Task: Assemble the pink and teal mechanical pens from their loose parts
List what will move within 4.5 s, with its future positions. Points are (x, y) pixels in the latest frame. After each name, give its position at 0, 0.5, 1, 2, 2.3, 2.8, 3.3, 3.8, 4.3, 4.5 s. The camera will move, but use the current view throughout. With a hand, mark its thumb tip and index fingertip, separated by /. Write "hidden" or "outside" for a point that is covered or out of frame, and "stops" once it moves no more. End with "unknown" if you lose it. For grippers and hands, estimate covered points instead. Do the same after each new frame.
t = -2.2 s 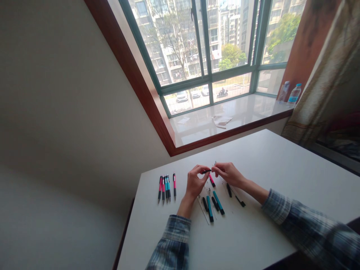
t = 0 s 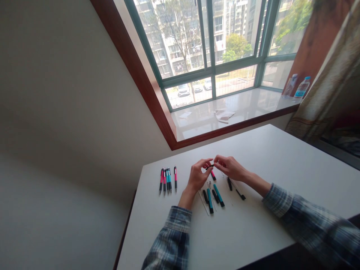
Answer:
pink pen barrel: (213, 175) (213, 175) (213, 175) (213, 175) (213, 175) (216, 172) (209, 168) (186, 168) (195, 170) (201, 173)
black pen grip section: (210, 167) (211, 166) (208, 163) (194, 171) (194, 174) (194, 171) (195, 173) stops
left hand: (213, 167)/(214, 159) (213, 167)/(217, 158) (211, 164)/(211, 153) (195, 173)/(198, 168) (198, 172)/(200, 170) (198, 169)/(199, 168) (202, 168)/(203, 166) (188, 163)/(192, 165) (199, 170)/(202, 170) (206, 174)/(208, 174)
right hand: (214, 164)/(216, 166) (214, 162)/(219, 170) (214, 163)/(217, 168) (213, 170)/(210, 171) (212, 173)/(213, 174) (213, 173)/(216, 174) (211, 168)/(212, 168) (209, 173)/(206, 174) (208, 170)/(209, 172) (211, 165)/(210, 165)

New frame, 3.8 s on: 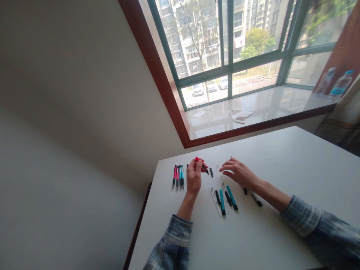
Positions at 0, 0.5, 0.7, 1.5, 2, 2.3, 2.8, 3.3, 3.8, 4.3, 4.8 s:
pink pen barrel: (200, 164) (209, 168) (216, 171) (219, 171) (219, 171) (212, 168) (205, 168) (207, 169) (212, 174) (215, 180) (207, 175)
left hand: (201, 160)/(205, 163) (213, 168)/(215, 169) (219, 172)/(221, 173) (222, 174)/(225, 175) (221, 173)/(224, 174) (214, 169)/(217, 171) (208, 168)/(210, 170) (211, 171)/(213, 170) (217, 175)/(215, 175) (220, 178)/(217, 180) (211, 177)/(211, 177)
right hand: (222, 173)/(218, 173) (222, 169)/(222, 171) (225, 165)/(224, 164) (225, 166)/(224, 166) (224, 169)/(220, 169) (223, 172)/(218, 169) (219, 165)/(218, 165) (218, 167)/(218, 166) (220, 167)/(218, 166) (222, 164)/(219, 166) (224, 162)/(222, 162)

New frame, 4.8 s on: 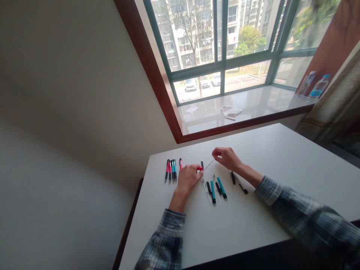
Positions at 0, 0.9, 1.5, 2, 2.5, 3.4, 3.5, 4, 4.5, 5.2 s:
pink pen barrel: (199, 169) (198, 166) (198, 165) (197, 164) (200, 165) (207, 168) (209, 168) (207, 164) (188, 170) (185, 169)
thin pen ink refill: (209, 164) (211, 163) (212, 161) (212, 162) (212, 165) (221, 153) (220, 155) (211, 158) (185, 159) (179, 159)
left hand: (202, 171)/(202, 171) (201, 168)/(201, 169) (201, 166)/(201, 168) (201, 166)/(200, 169) (204, 167)/(204, 170) (217, 171)/(215, 173) (217, 170)/(217, 173) (211, 164)/(213, 170) (185, 161)/(191, 171) (180, 161)/(187, 174)
right hand: (215, 156)/(213, 157) (223, 154)/(223, 154) (223, 158)/(222, 158) (222, 158)/(222, 159) (219, 162)/(219, 163) (222, 152)/(220, 152) (222, 153)/(219, 153) (215, 165)/(210, 160) (214, 164)/(212, 166) (205, 164)/(203, 164)

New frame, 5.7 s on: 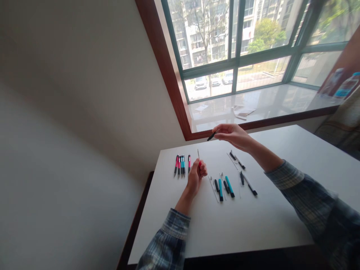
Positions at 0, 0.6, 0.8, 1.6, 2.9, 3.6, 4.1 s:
pink pen barrel: (200, 166) (204, 166) (205, 166) (207, 167) (205, 165) (206, 163) (208, 164)
black pen grip section: (211, 137) (210, 137) (217, 139) (209, 147) (206, 151) (206, 154) (208, 155)
thin pen ink refill: (199, 154) (204, 156) (205, 156) (208, 157) (206, 159) hidden hidden
left hand: (199, 158)/(200, 170) (204, 159)/(204, 170) (205, 159)/(205, 171) (208, 160)/(207, 172) (208, 158)/(206, 169) (206, 158)/(209, 165) (208, 158)/(213, 162)
right hand: (214, 136)/(212, 133) (213, 130)/(209, 132) (213, 128)/(210, 133) (207, 139)/(205, 141) (205, 147)/(203, 146) (206, 151)/(202, 148) (205, 153)/(207, 150)

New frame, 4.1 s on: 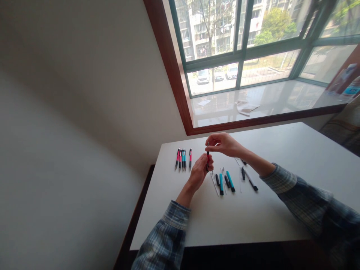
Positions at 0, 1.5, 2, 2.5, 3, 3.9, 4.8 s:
pink pen barrel: (208, 160) (209, 163) (207, 162) (207, 161) (208, 162) (209, 144) (202, 145)
black pen grip section: (208, 152) (210, 153) (209, 151) (208, 151) (209, 153) (216, 136) (212, 140)
left hand: (208, 155)/(212, 159) (211, 157)/(213, 159) (210, 157)/(213, 158) (209, 156)/(212, 157) (209, 156)/(214, 160) (201, 153)/(203, 145) (189, 151)/(193, 149)
right hand: (205, 150)/(207, 147) (210, 153)/(210, 155) (210, 152)/(205, 149) (209, 151)/(205, 150) (207, 153)/(214, 151) (215, 133)/(218, 135) (213, 138)/(213, 140)

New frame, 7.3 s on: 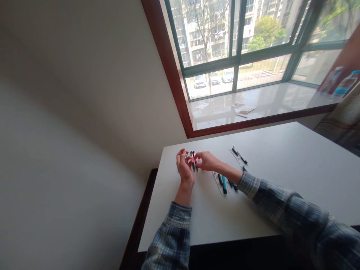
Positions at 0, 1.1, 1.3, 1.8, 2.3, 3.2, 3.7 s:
small silver pen tip: (214, 174) (214, 174) (214, 174) (219, 168) (219, 163) stops
left hand: (185, 152)/(184, 150) (213, 174)/(216, 173) (214, 174)/(216, 174) (221, 168)/(219, 169) (221, 175)/(218, 168) (221, 181)/(218, 174) (221, 180)/(219, 173)
right hand: (197, 165)/(194, 161) (230, 158)/(228, 160) (230, 159)/(227, 161) (222, 170)/(220, 168) (224, 166)/(219, 164) stops

